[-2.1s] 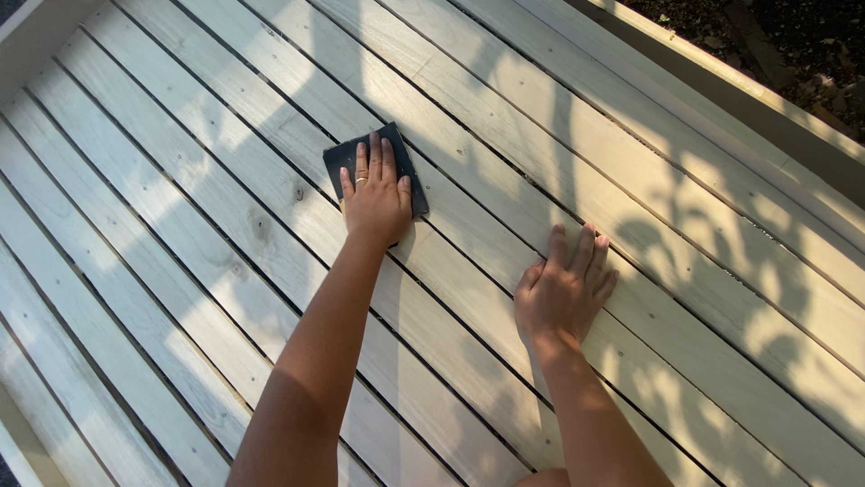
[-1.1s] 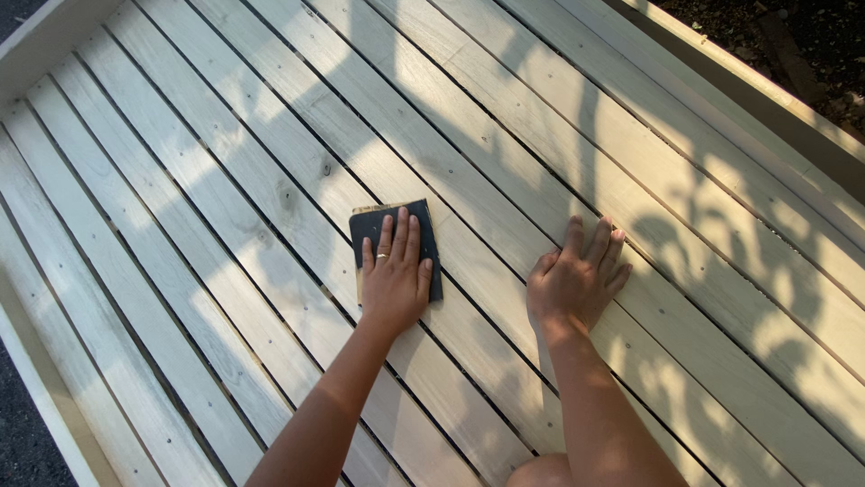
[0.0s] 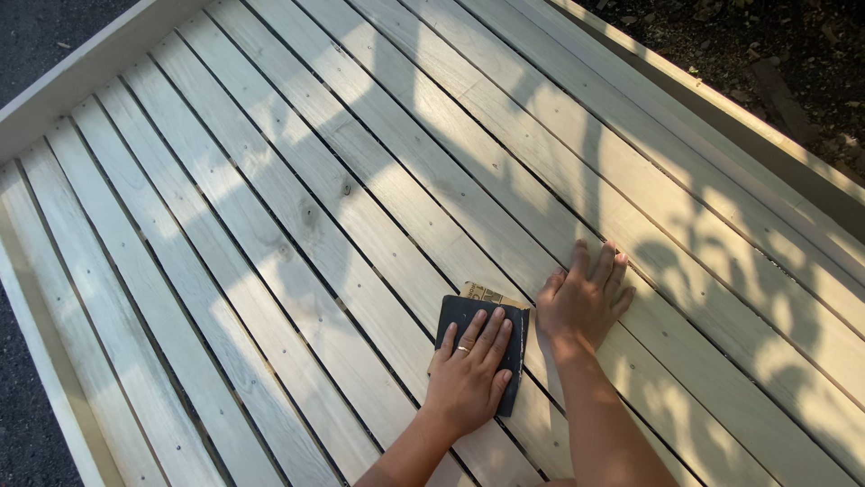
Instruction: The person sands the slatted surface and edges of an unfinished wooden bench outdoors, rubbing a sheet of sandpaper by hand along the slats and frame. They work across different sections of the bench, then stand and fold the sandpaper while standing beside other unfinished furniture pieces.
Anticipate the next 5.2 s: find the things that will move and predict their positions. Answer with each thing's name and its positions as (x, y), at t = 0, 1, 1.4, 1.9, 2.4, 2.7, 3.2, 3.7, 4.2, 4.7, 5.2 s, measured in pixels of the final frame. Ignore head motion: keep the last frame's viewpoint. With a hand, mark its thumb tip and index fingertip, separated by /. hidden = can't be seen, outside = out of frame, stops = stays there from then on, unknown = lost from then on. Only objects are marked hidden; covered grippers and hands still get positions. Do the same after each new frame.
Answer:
black sandpaper sheet: (481, 349) (499, 281) (565, 291) (526, 255) (528, 243) (680, 414) (453, 127) (686, 414) (460, 145) (682, 430) (465, 159)
left hand: (505, 370)/(501, 320) (445, 299)/(419, 265) (447, 297)/(422, 261) (449, 305)/(421, 269) (444, 303)/(418, 268) (445, 253)/(415, 216) stops
right hand: (558, 274)/(581, 242) (525, 279)/(553, 250) (578, 261)/(606, 242) (498, 278)/(481, 249) (500, 260)/(496, 223) (636, 426)/(643, 379) (421, 135)/(421, 99) (636, 423)/(638, 371) (428, 152)/(427, 116) (639, 441)/(635, 391) (434, 170)/(432, 132)

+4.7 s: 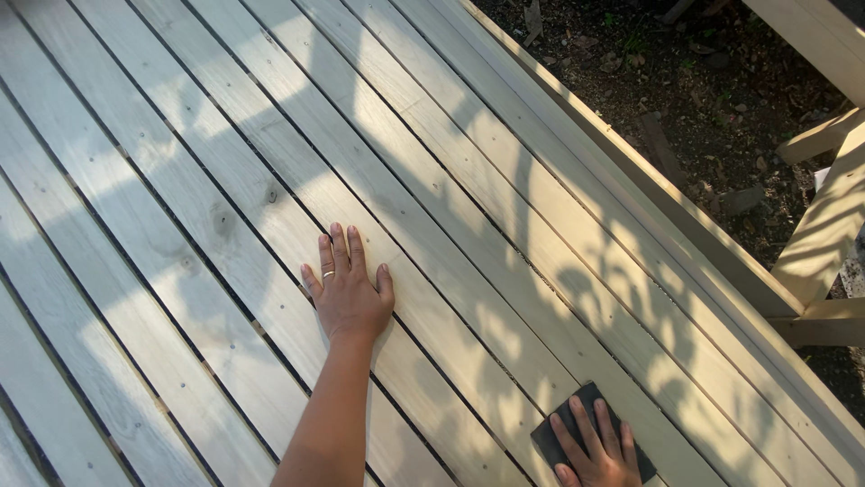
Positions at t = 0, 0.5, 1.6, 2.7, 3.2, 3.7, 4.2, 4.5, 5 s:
black sandpaper sheet: (591, 440) (403, 174) (428, 195) (428, 216) (566, 359) (458, 217) (452, 291) (465, 300) (482, 300)
right hand: (554, 452)/(552, 406) (371, 183)/(371, 143) (398, 207)/(392, 172) (402, 209)/(402, 170) (550, 371)/(546, 327) (434, 237)/(436, 194) (456, 289)/(475, 241) (483, 285)/(529, 254) (452, 306)/(466, 258)

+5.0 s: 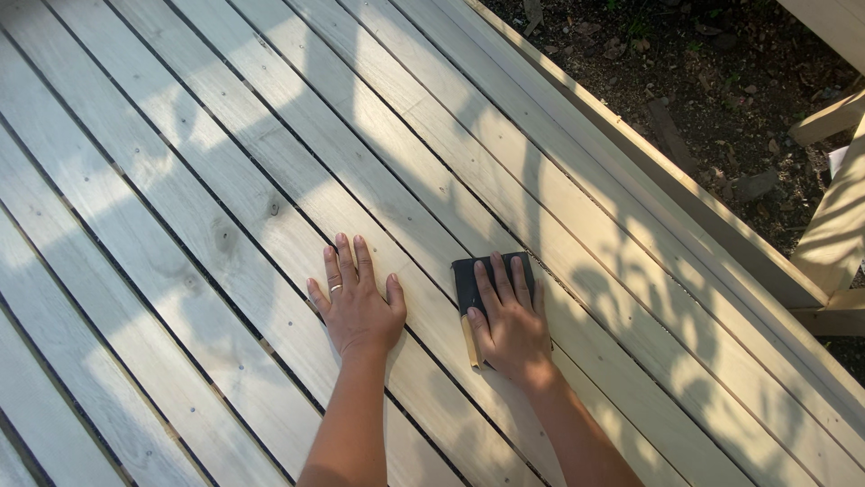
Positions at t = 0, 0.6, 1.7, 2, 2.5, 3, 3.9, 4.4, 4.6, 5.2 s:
black sandpaper sheet: (495, 304) (450, 249) (515, 272) outside (606, 285) (601, 265) (564, 295) (562, 214) (659, 315) (508, 194)
left hand: (391, 279)/(355, 237) (390, 279)/(354, 238) (381, 280)/(347, 242) (465, 275)/(444, 230) (497, 278)/(480, 239) (487, 269)/(471, 238) (599, 311)/(600, 265) (601, 217)/(594, 175) (685, 350)/(708, 324) (537, 184)/(493, 154)
right hand: (464, 312)/(476, 262) (429, 266)/(425, 221) (493, 285)/(500, 242) outside/(716, 457) (533, 270)/(553, 231) (557, 238)/(574, 197) (692, 344)/(714, 323) (693, 350)/(718, 326) stops

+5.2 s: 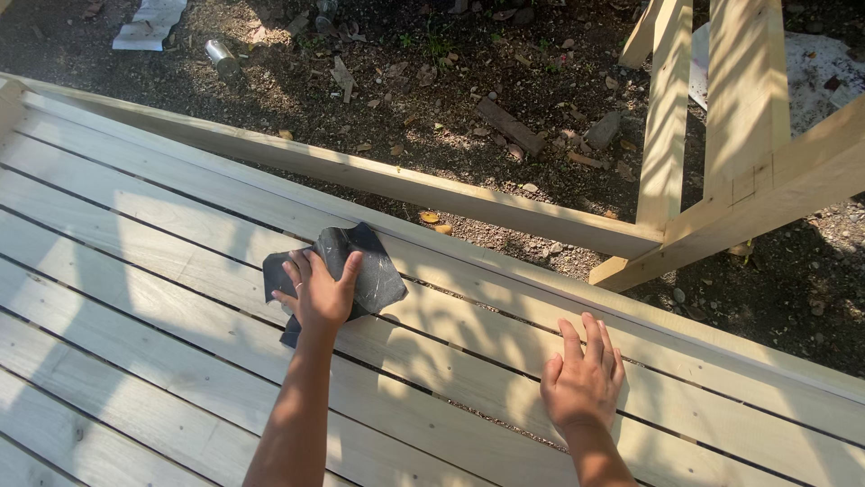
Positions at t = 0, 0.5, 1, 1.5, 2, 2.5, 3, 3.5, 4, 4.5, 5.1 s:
black sandpaper sheet: (338, 280) (356, 266) (332, 249) (486, 324) (299, 225) (448, 237) (517, 246) (460, 231) (352, 217) (455, 232) (552, 277)
left hand: (357, 260)/(309, 251) (379, 289)/(370, 245) (345, 281)/(361, 244) (485, 367)/(506, 328) (321, 250)/(312, 217) (489, 241)/(458, 215) (559, 272)/(521, 238) (491, 258)/(479, 219) (362, 234)/(352, 205) (461, 242)/(464, 236) (569, 316)/(581, 287)

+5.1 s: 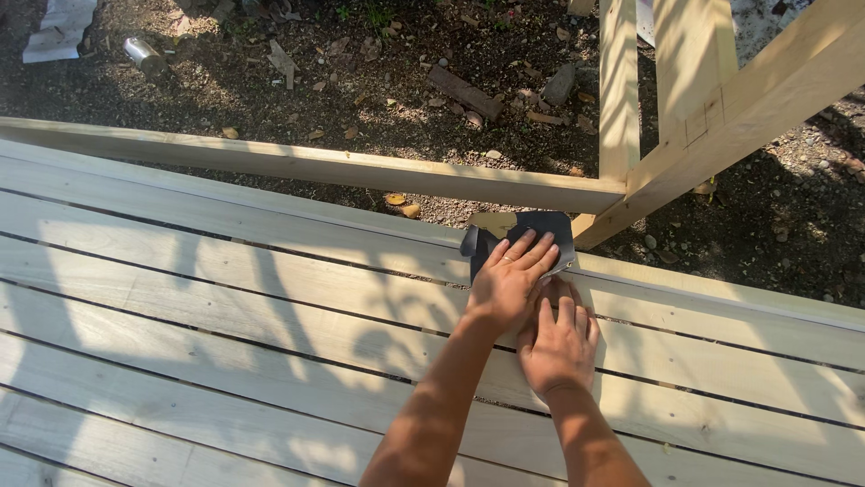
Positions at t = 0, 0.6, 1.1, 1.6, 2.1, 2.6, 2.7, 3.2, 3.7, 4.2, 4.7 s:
black sandpaper sheet: (519, 245) (504, 247) (412, 238) (398, 229) (543, 257) (516, 251) (496, 246) (542, 258) (333, 212) (351, 217) (331, 222)
left hand: (540, 282)/(549, 250) (517, 286)/(528, 249) (428, 273)/(439, 237) (422, 240)/(425, 213) (569, 270)/(557, 252) (541, 261)/(530, 248) (524, 259)/(517, 244) (573, 263)/(563, 253) (366, 245)/(353, 198) (377, 244)/(378, 197) (368, 250)/(352, 211)

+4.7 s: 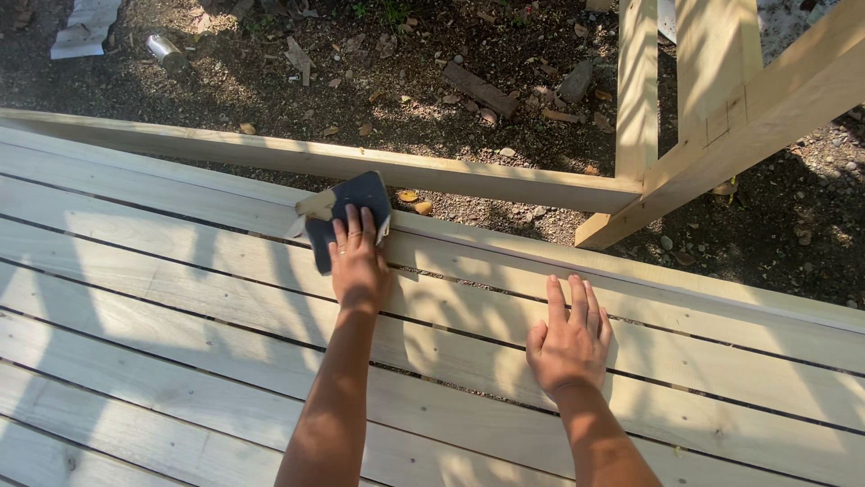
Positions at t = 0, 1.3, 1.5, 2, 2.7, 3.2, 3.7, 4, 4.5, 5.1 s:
black sandpaper sheet: (345, 218) (309, 213) (490, 230) (342, 204) (303, 239) (381, 230) (399, 233) (350, 215) (340, 216) (312, 203)
left hand: (380, 246)/(366, 208) (347, 206)/(322, 197) (514, 265)/(509, 226) (375, 221)/(364, 193) (345, 251)/(319, 226) (420, 218)/(387, 214) (435, 231)/(404, 218) (391, 221)/(364, 209) (385, 230)/(361, 210) (350, 218)/(334, 193)

